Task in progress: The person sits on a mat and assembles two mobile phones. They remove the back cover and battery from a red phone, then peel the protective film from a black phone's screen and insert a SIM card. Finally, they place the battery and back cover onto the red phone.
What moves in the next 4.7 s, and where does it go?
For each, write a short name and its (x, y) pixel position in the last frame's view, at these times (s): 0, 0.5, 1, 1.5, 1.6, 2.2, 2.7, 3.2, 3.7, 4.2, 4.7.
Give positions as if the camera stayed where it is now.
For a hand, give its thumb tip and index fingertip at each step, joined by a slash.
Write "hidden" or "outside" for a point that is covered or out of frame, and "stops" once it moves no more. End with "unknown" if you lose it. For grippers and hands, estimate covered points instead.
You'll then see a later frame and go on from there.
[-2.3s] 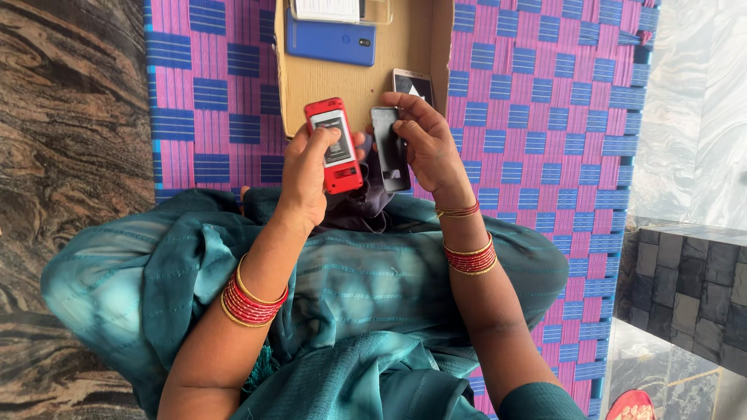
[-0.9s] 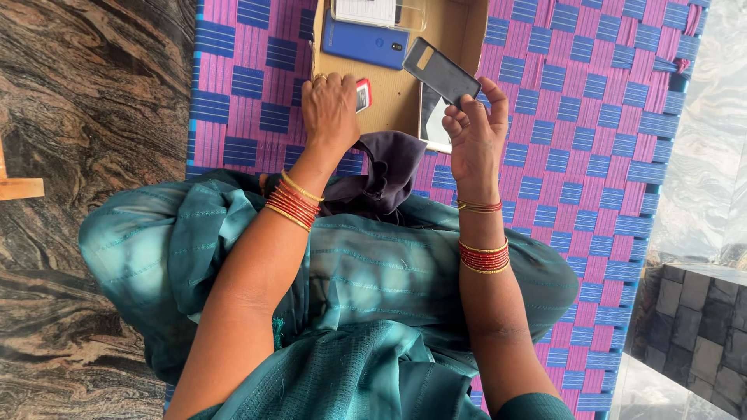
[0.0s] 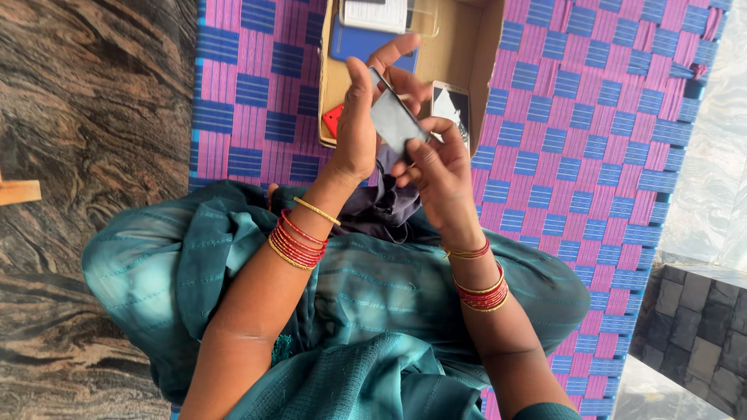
black phone back cover: (397, 119) (381, 112) (395, 123) (428, 132) (429, 133) (429, 140) (426, 141) (423, 137) (388, 125) (425, 131) (424, 134)
dark purple cloth: (383, 204) (376, 204) (420, 187) (437, 176) (438, 177) (438, 183) (436, 184) (427, 188) (405, 199) (418, 187) (414, 179)
left hand: (347, 67)/(415, 44) (325, 48)/(416, 66) (357, 55)/(435, 82) (420, 94)/(460, 123) (424, 99)/(463, 125) (417, 108)/(448, 131) (412, 110)/(440, 130) (403, 104)/(436, 126) (353, 78)/(397, 99) (411, 99)/(428, 126) (409, 100)/(427, 119)
right hand: (418, 143)/(421, 130) (375, 166)/(385, 151) (448, 145)/(449, 140) (428, 136)/(444, 133) (431, 135)/(449, 132) (434, 131)/(453, 133) (441, 126)/(457, 131) (430, 134)/(444, 136) (401, 157)/(409, 144) (424, 140)/(436, 135) (433, 130)/(443, 128)

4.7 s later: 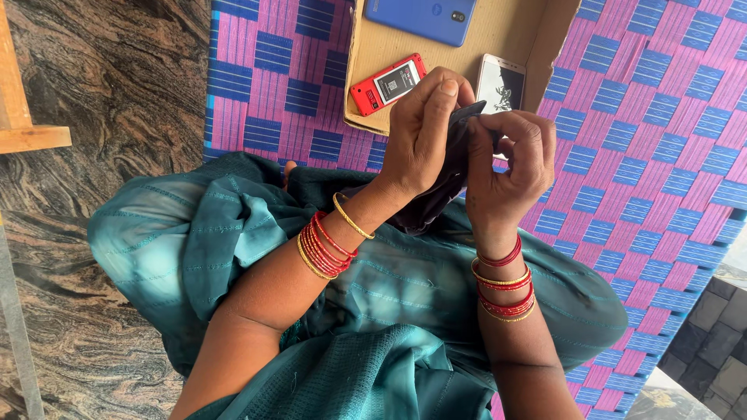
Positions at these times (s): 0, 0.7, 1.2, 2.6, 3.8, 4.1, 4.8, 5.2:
dark purple cloth: (438, 192) (434, 191) (431, 195) (428, 192) (423, 203) (428, 199) (434, 193) (436, 191)
left hand: (449, 83)/(468, 107) (446, 83)/(463, 104) (446, 90)/(467, 108) (436, 88)/(456, 104) (446, 101)/(466, 111) (449, 113)/(472, 124) (445, 110)/(466, 125) (444, 107)/(463, 124)
right hand: (474, 120)/(486, 120) (477, 114)/(490, 122) (449, 126)/(476, 131) (467, 119)/(485, 121) (445, 141)/(456, 131) (459, 126)/(473, 123) (475, 121)/(487, 119) (475, 116)/(489, 112)

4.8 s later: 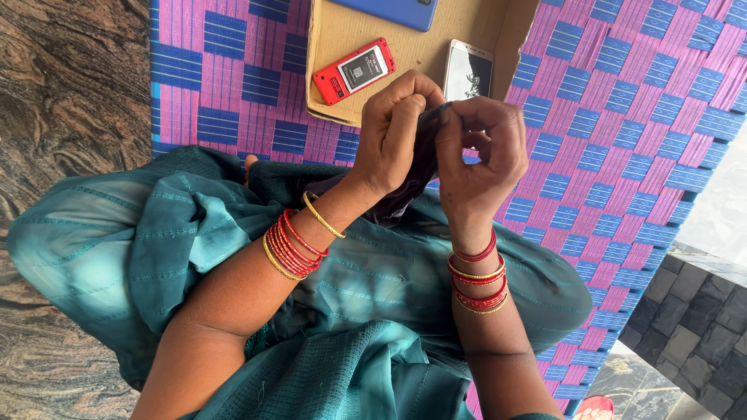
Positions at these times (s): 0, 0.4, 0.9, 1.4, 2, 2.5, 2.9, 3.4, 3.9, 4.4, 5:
black phone back cover: (430, 124) (428, 121) (428, 120) (415, 119) (418, 117) (392, 109) (433, 109) (448, 128) (437, 117) (403, 113) (426, 115)
dark purple cloth: (406, 187) (408, 184) (406, 187) (394, 192) (401, 188) (393, 192) (404, 190) (420, 186) (409, 199) (392, 205) (403, 205)
left hand: (415, 98)/(437, 114) (413, 95)/(434, 113) (413, 92)/(434, 107) (394, 81)/(425, 99) (399, 77)/(430, 96) (373, 44)/(415, 59) (418, 80)/(459, 102) (429, 105)/(457, 124) (420, 95)/(443, 122) (394, 78)/(411, 111) (420, 94)/(433, 133)
right hand: (446, 110)/(459, 108) (446, 105)/(461, 100) (448, 110)/(460, 101) (427, 126)/(446, 108) (435, 111)/(451, 109) (420, 141)/(425, 135) (433, 137)/(449, 120) (459, 134)/(473, 131) (432, 141)/(439, 138) (402, 150)/(413, 141) (420, 144)/(431, 135)

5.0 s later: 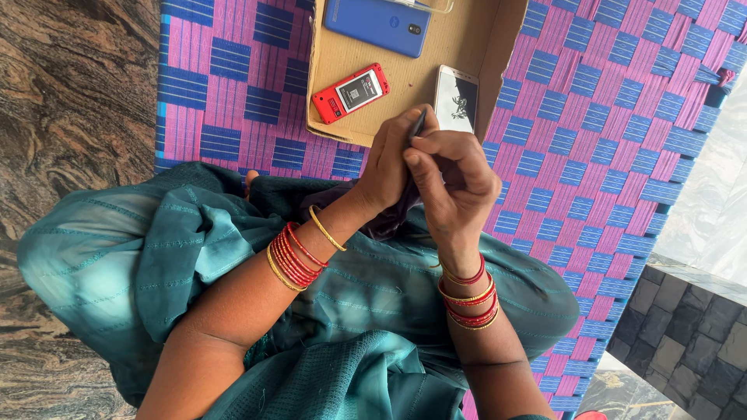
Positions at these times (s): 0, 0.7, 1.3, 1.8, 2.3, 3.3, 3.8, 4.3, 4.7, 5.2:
black phone back cover: (414, 129) (391, 123) (395, 121) (397, 121) (395, 120) (408, 120) (421, 125) (425, 124) (410, 129) (400, 134)
dark purple cloth: (397, 211) (379, 217) (377, 218) (377, 214) (377, 217) (384, 212) (388, 216) (396, 215) (389, 212) (380, 213)
left hand: (409, 111)/(422, 146) (368, 69)/(407, 121) (339, 76)/(404, 125) (338, 72)/(415, 130) (335, 70)/(435, 103) (367, 97)/(469, 86) (396, 98)/(480, 101) (409, 117)/(467, 117) (391, 100)/(442, 110) (378, 90)/(438, 115)
right hand: (411, 155)/(420, 146) (391, 160)/(394, 146) (390, 158)/(389, 141) (394, 155)/(397, 133) (393, 161)/(391, 146) (404, 147)/(410, 131) (410, 147)/(428, 145) (426, 128)/(442, 124) (416, 138)/(430, 131) (413, 139)/(423, 135)

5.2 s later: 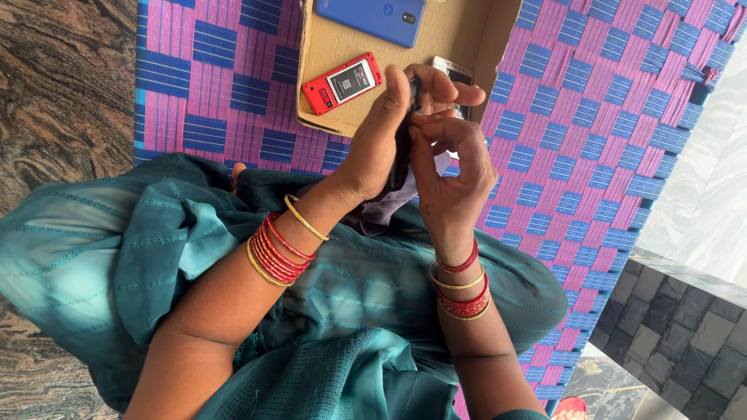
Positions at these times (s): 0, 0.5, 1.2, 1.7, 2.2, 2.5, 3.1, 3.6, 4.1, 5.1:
black phone back cover: (405, 126) (402, 117) (389, 117) (379, 116) (412, 115) (391, 112) (409, 117) (392, 110) (431, 117) (425, 122)
left hand: (385, 79)/(444, 107) (358, 69)/(420, 120) (333, 53)/(402, 109) (315, 30)/(390, 85) (373, 71)/(419, 121) (341, 37)/(396, 107) (381, 57)/(427, 117) (353, 36)/(423, 86) (403, 92)/(477, 123) (400, 90)/(475, 120)
right hand: (415, 132)/(426, 128) (403, 151)/(421, 154) (398, 146)/(405, 131) (391, 160)/(395, 147) (388, 153)/(394, 133) (377, 160)/(380, 138) (388, 151)/(392, 134) (378, 158)/(378, 138) (413, 136)/(424, 125) (416, 134)/(427, 125)

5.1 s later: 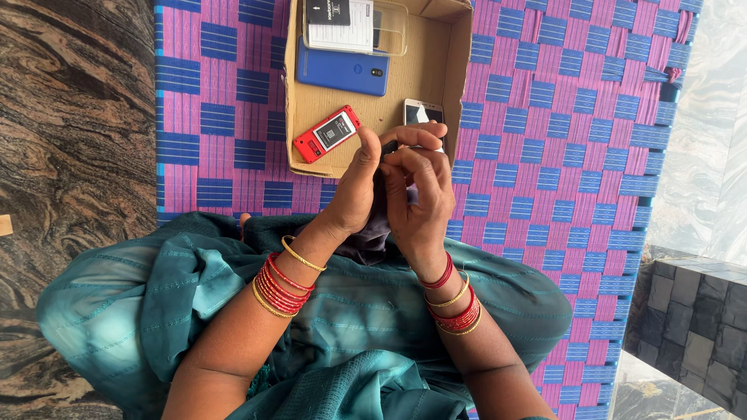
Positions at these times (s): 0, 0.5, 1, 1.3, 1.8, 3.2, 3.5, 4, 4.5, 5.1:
black phone back cover: (386, 154) (385, 159) (370, 160) (366, 158) (367, 158) (373, 155) (358, 154) (351, 153) (344, 154) (339, 144)
dark purple cloth: (371, 231) (374, 229) (367, 230) (365, 231) (365, 232) (362, 236) (366, 252) (366, 247) (363, 243) (355, 230)
left hand: (355, 133)/(433, 146) (357, 134)/(431, 140) (330, 122)/(400, 154) (321, 116)/(396, 144) (320, 118)/(417, 140) (337, 124)/(425, 149) (322, 138)/(404, 150) (312, 112)/(389, 140) (286, 98)/(369, 122) (274, 86)/(356, 104)
right hand: (387, 165)/(394, 157) (393, 157)/(403, 150) (382, 163)/(392, 157) (377, 169)/(384, 161) (368, 170)/(375, 163) (368, 172)/(370, 159) (356, 183)/(359, 169) (357, 191)/(355, 177) (355, 196)/(352, 186) (357, 186)/(350, 177)

